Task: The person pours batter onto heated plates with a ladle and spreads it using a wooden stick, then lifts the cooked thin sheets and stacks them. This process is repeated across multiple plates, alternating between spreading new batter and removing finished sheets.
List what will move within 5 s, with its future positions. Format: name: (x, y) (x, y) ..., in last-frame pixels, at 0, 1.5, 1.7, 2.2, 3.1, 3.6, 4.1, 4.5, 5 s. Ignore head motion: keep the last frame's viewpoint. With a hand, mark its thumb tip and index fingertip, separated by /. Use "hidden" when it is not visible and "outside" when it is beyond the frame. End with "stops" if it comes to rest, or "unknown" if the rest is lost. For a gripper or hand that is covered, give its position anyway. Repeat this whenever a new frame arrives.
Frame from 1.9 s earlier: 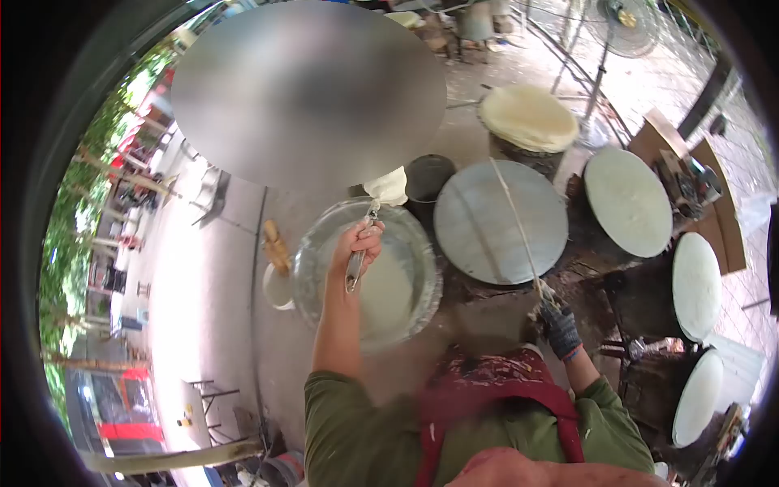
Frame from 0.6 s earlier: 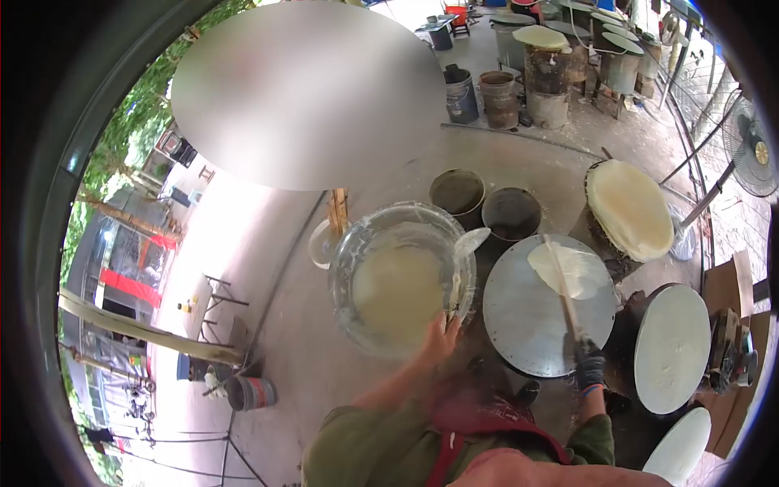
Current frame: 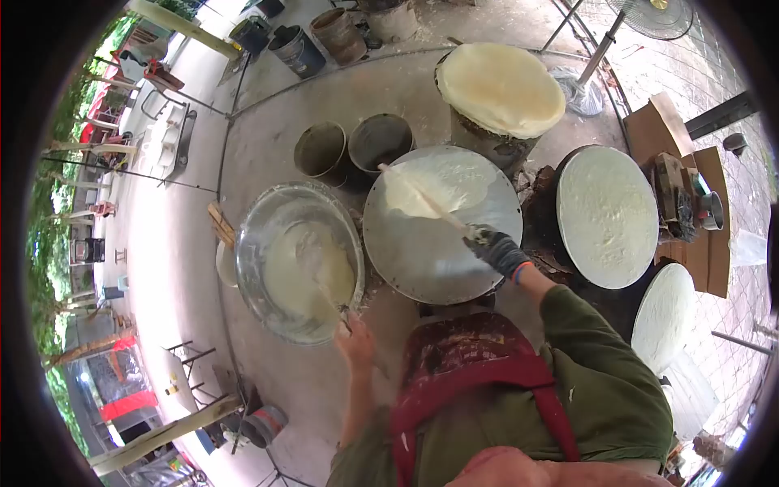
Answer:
metal ladle: (331, 298) (367, 273) (390, 313) (298, 330) (362, 365) (377, 351) (399, 336) (446, 223) (427, 269)
wooden spreading stick: (428, 201) (437, 228) (451, 259) (385, 258) (465, 290) (498, 236) (529, 238) (516, 246) (492, 257)
left hand: (354, 314)/(357, 321) (380, 315)/(371, 317) (396, 352)/(385, 350) (325, 364)/(327, 364) (387, 386)/(390, 390) (401, 376)/(405, 380) (423, 365)/(427, 371) (453, 240)/(453, 253) (435, 278)/(439, 288)
right hand: (478, 241)/(474, 234) (488, 227)/(485, 224) (513, 258)/(509, 251) (409, 303)/(410, 301) (504, 312)/(507, 306) (531, 263)/(533, 260) (531, 276)/(526, 269) (545, 276)/(541, 279) (487, 313)/(481, 320)

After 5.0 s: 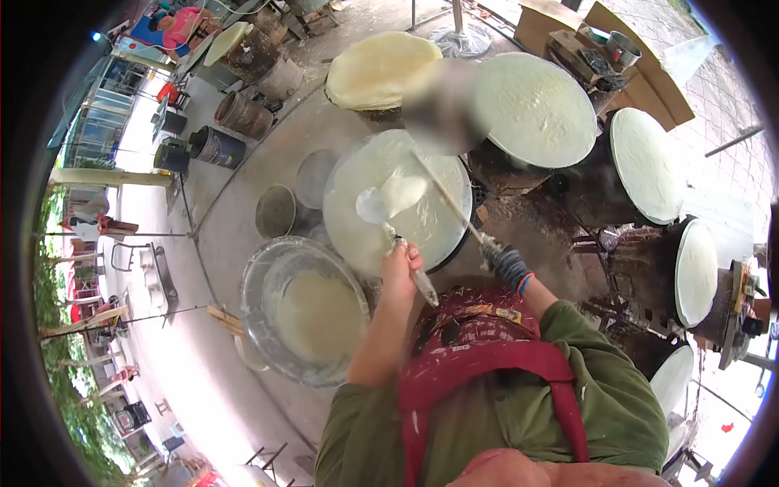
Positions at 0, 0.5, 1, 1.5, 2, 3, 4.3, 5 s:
metal ladle: (392, 235) (368, 216) (642, 217) (716, 259) (731, 210) (749, 332) (740, 239) (713, 209)
wooden spreading stick: (448, 198) (416, 254) (673, 282) (683, 277) (710, 212) outside (708, 299) (711, 276)
thin round pancake sheet: (696, 273) (696, 273) (696, 273) (695, 274) (696, 272) (663, 457) stops
left hand: (404, 239)/(412, 245) (357, 241)/(373, 244) (624, 238)/(625, 257) (712, 265)/(708, 278) (729, 218)/(723, 226) (753, 323)/(749, 335) (731, 247)/(734, 238) (705, 217)/(703, 216)
right hand: (475, 248)/(475, 258) (471, 274)/(472, 268) (652, 325)/(659, 321) (667, 310)/(661, 309) (706, 259)/(705, 255) (644, 480)/(638, 485) (692, 318)/(690, 321) (699, 304)/(697, 305)

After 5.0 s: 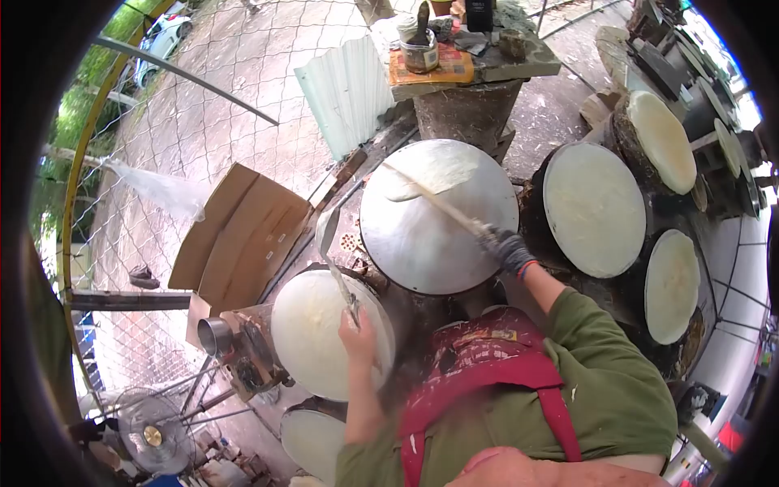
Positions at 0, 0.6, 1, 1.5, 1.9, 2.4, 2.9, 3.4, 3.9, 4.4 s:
metal ladle: (340, 275) (360, 311) (370, 322) (363, 277) (390, 293) (396, 338) (362, 378) (419, 372) (439, 345) (442, 349)
wooden spreading stick: (436, 200) (437, 207) (435, 205) (441, 231) (438, 230) (422, 245) (456, 248) (453, 278) (485, 204) (482, 187)
left hand: (359, 309)/(360, 312) (387, 334)/(388, 335) (397, 342)/(397, 344) (387, 303)/(383, 310) (406, 327)/(400, 330) (411, 366)/(406, 361) (384, 399)/(385, 397) (445, 387)/(447, 383) (467, 365)/(468, 363) (472, 369)/(474, 368)
right hand: (483, 234)/(484, 227) (485, 217)/(481, 215) (485, 203)/(483, 205) (496, 202)/(489, 197) (496, 218)/(487, 213) (456, 309)/(448, 304) (466, 300)/(466, 298) (511, 286)/(514, 282) (533, 238)/(532, 232) (526, 224)/(523, 214)

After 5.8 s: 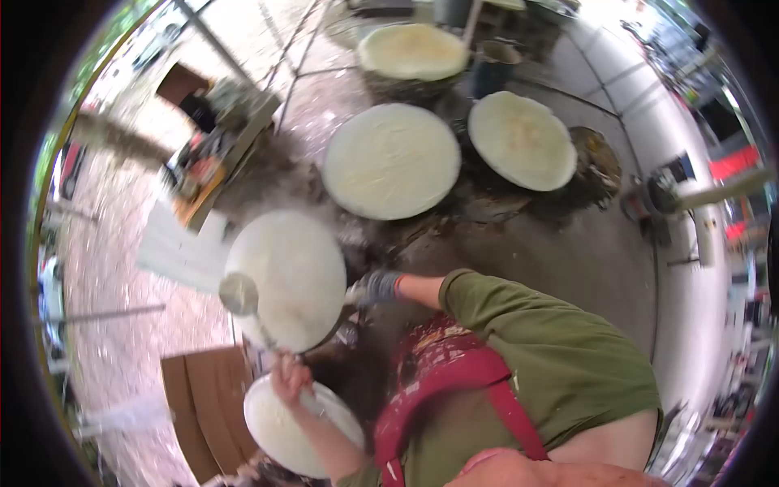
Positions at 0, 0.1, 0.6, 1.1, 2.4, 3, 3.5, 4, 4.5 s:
metal ladle: (264, 337) (276, 321) (423, 205) (441, 152) (494, 361) (617, 427) (595, 408) (639, 401) (679, 441)
wooden spreading stick: (324, 287) (329, 290) (586, 119) (566, 80) hidden (579, 428) (604, 416) (644, 396) (658, 442)
thin round pancake sheet: (522, 140) (522, 140) (522, 140) (529, 137) (414, 49) hidden hidden (408, 58) (408, 58)
left hand: (279, 364)/(281, 351) (282, 348)/(289, 336) (414, 239)/(437, 230) (434, 177)/(454, 172) (526, 363)/(521, 350) (619, 415)/(619, 410) (598, 405)/(600, 399) (646, 396)/(641, 395) (680, 441)/(678, 440)
right hand: (361, 300)/(360, 291) (382, 291)/(382, 277) (584, 158)/(588, 160) (572, 121)/(576, 118) (421, 78)/(420, 71) (590, 392)/(580, 397) (606, 409)/(609, 406) (650, 370)/(647, 367) (672, 384)/(657, 398)

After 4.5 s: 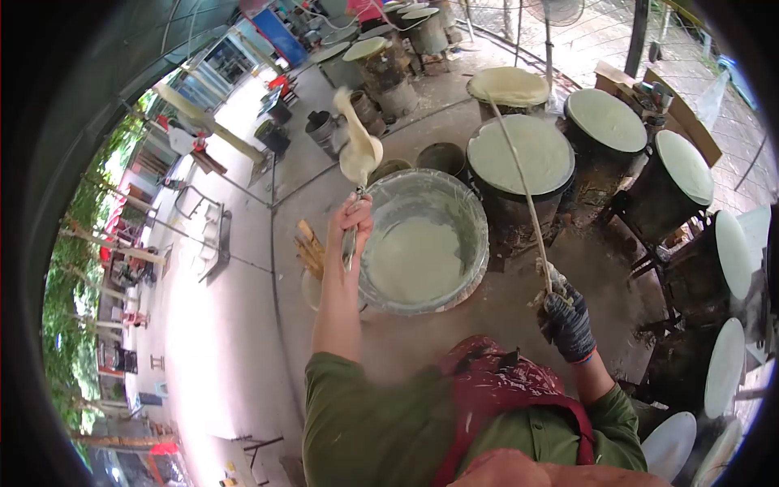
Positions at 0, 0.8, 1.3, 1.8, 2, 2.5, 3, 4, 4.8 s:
metal ladle: (359, 195) (681, 378) outside (698, 445) (699, 441) (711, 426) (712, 404) (705, 410) (710, 404)
wooden spreading stick: (521, 185) (647, 458) outside outside (658, 480) (655, 486) (660, 480) (664, 462) (685, 443)
left hand: (352, 195)/(362, 197) (669, 366)/(668, 382) (672, 486)/outside (688, 444)/(693, 438) (692, 434)/(697, 431) (702, 426)/(700, 425) (700, 411)/(697, 412) (696, 411)/(696, 406) (699, 403)/(698, 399)
right hand: (550, 300)/(547, 272) (597, 480)/(605, 480) outside outside (638, 480)/(633, 482) outside outside outside (666, 437)/(665, 433)

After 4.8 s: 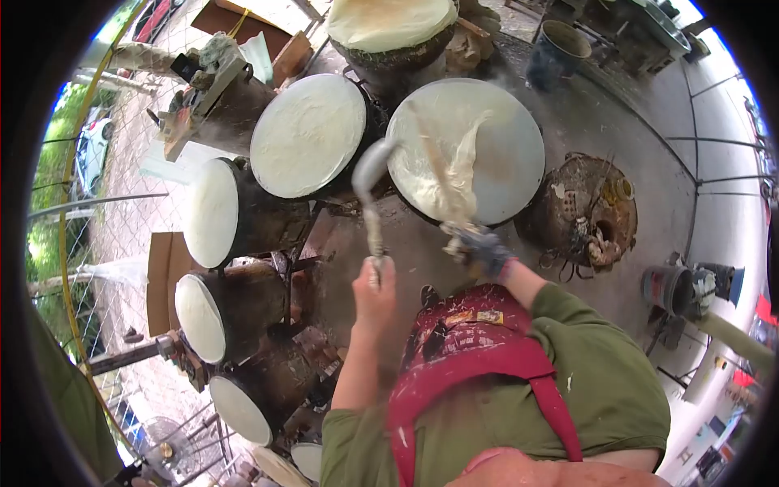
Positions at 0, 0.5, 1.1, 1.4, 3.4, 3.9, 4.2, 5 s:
metal ladle: (372, 222) (317, 304) (402, 290) (426, 277) (478, 190) (345, 309) (225, 389) (207, 430)
wooden spreading stick: (436, 164) (477, 180) (491, 197) (505, 188) hidden (501, 188) (302, 268) (186, 296)
left hand: (390, 264)/(388, 269) (340, 329)/(342, 331) (431, 319)/(433, 319) (451, 307)/(454, 310) (467, 213)/(479, 222) (347, 325)/(365, 327) (242, 403)/(251, 402) (215, 440)/(212, 432)
right hand: (454, 229)/(449, 229) (469, 235)/(465, 241) (536, 236)/(535, 235) (541, 224)/(538, 217) (542, 224)/(541, 219) (533, 243)/(530, 231) (362, 295)/(358, 282) (196, 289)/(200, 280)

